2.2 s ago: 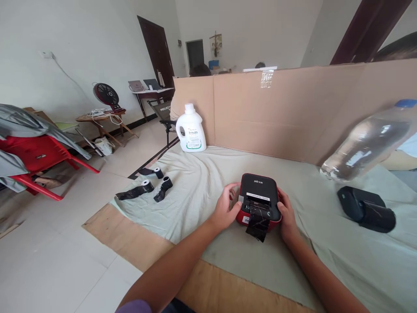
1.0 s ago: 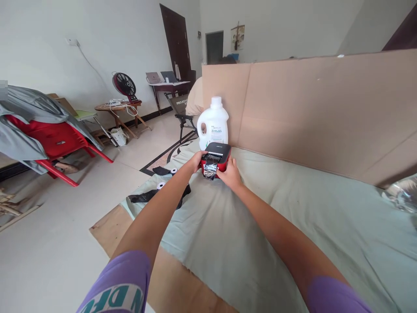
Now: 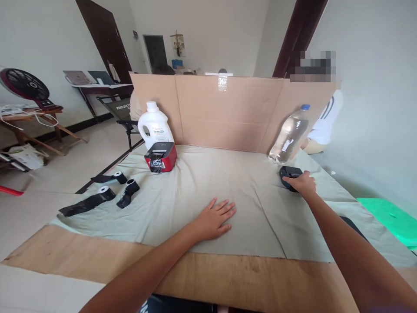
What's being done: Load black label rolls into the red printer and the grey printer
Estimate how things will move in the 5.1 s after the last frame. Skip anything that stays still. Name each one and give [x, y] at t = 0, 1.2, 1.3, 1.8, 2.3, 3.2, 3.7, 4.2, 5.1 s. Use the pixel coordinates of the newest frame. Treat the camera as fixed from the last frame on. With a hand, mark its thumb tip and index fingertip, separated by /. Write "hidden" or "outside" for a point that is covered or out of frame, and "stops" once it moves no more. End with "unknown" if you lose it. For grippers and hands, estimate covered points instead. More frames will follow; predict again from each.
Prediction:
small dark grey printer: [291, 177] [226, 184] [225, 183] [224, 184] [225, 184] stops
left hand: [232, 228]/[237, 211] [215, 203]/[218, 205] [211, 194]/[212, 199] [216, 179]/[216, 178] [216, 180]/[213, 181] [218, 167]/[219, 170] [219, 170]/[219, 171] [224, 180]/[225, 176] [224, 178]/[226, 173]
right hand: [281, 178]/[301, 174] [237, 175]/[238, 172] [238, 176]/[237, 173] [237, 176]/[233, 175] stops

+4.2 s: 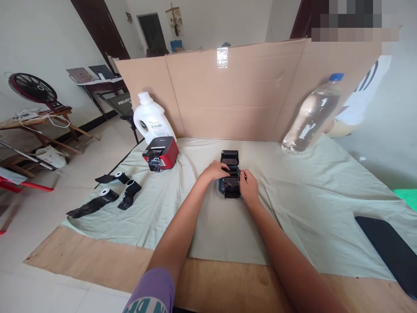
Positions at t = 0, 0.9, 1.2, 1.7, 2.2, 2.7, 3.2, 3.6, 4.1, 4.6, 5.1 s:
black label roll: [132, 188] [132, 188] [132, 188] [132, 188] [132, 188] [132, 188] [132, 188] [132, 189] [222, 175] [225, 171] [227, 174]
black label roll: [230, 175] [231, 173] [226, 163] [145, 190] [147, 193] [141, 195] [143, 198] stops
left hand: [229, 176]/[230, 172] [228, 174]/[230, 168] [219, 162]/[221, 163] [150, 190]/[149, 188] [150, 195]/[143, 189] [150, 195]/[142, 195] [137, 194]/[129, 187] [132, 182]/[128, 180] [220, 170]/[218, 169] [225, 181]/[218, 171] [226, 187]/[229, 178]
right hand: [242, 173]/[237, 173] [242, 172]/[237, 174] [242, 171]/[238, 173] [241, 172]/[238, 172] [240, 172]/[238, 173] [240, 173]/[238, 172] [240, 173]/[238, 173] [241, 173]/[238, 173] [227, 168]/[219, 164] [234, 169]/[225, 164] [232, 168]/[236, 161]

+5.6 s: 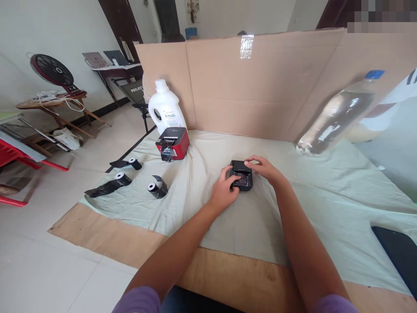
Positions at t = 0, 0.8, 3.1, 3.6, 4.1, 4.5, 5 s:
red and black label printer: [173, 143] [173, 143] [204, 145] [249, 176] stops
small dark grey printer: [241, 176] [239, 176] [332, 176] stops
left hand: [234, 188]/[241, 179] [239, 192]/[232, 164] [188, 150]/[190, 141] [233, 181]/[234, 169] [232, 182]/[230, 170] [231, 180]/[233, 178] [229, 174]/[228, 179]
right hand: [244, 162]/[244, 162] [252, 163]/[245, 168] [202, 164]/[210, 145] [249, 197]/[260, 174] [247, 196]/[265, 173] [251, 196]/[260, 174] [250, 197]/[259, 174]

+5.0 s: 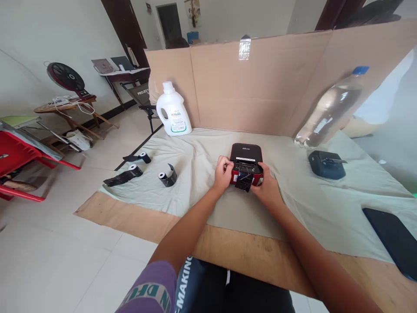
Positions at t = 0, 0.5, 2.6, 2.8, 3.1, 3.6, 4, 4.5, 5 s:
red and black label printer: [246, 164] [247, 166] hidden [239, 156] [237, 156] [240, 157] [244, 158] [246, 160] [249, 161]
black label roll: [167, 177] [167, 177] [167, 177] [167, 177] [167, 177] [167, 177] [167, 176] [212, 162] [246, 159]
black label roll: hidden hidden [178, 136] [172, 137] [177, 144] [176, 151] stops
right hand: [250, 184]/[258, 164] [249, 184]/[259, 163] [172, 129]/[173, 132] [167, 132]/[169, 132] [171, 146]/[173, 142] [172, 150]/[174, 140] [163, 179]/[164, 177] [214, 166]/[226, 160] [251, 162]/[246, 157]

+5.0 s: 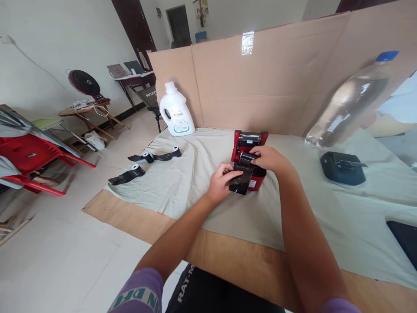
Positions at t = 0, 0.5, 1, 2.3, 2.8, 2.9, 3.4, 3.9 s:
red and black label printer: [250, 162] [249, 161] [248, 163] [246, 167] [197, 131] [186, 127] [177, 127] [177, 131]
black label roll: [248, 159] [245, 166] [247, 168] hidden hidden hidden hidden hidden
left hand: [236, 178]/[241, 172] [233, 176]/[243, 172] [233, 177]/[246, 172] [243, 188]/[237, 158] [196, 148]/[197, 133] [185, 143]/[185, 130] [178, 139]/[178, 134] [175, 144]/[176, 136]
right hand: [253, 163]/[247, 157] [251, 159]/[247, 156] [264, 137]/[262, 139] [261, 176]/[261, 160] [197, 143]/[206, 123] [184, 139]/[194, 120] [179, 136]/[190, 117] [181, 141]/[188, 125]

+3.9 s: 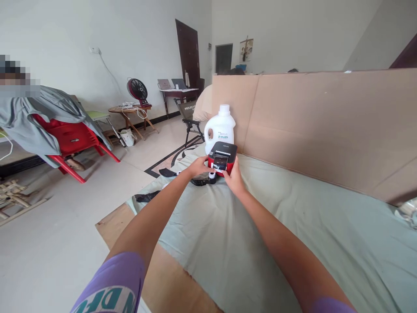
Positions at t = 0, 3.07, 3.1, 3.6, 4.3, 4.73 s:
small dark grey printer: outside outside outside outside [323, 225] [301, 225]
black label roll: [212, 177] [174, 200] stops
left hand: [215, 171]/[216, 161] [180, 196]/[172, 197] [181, 195]/[174, 197] [246, 224]/[242, 214] [284, 256]/[282, 231] [280, 252]/[279, 230]

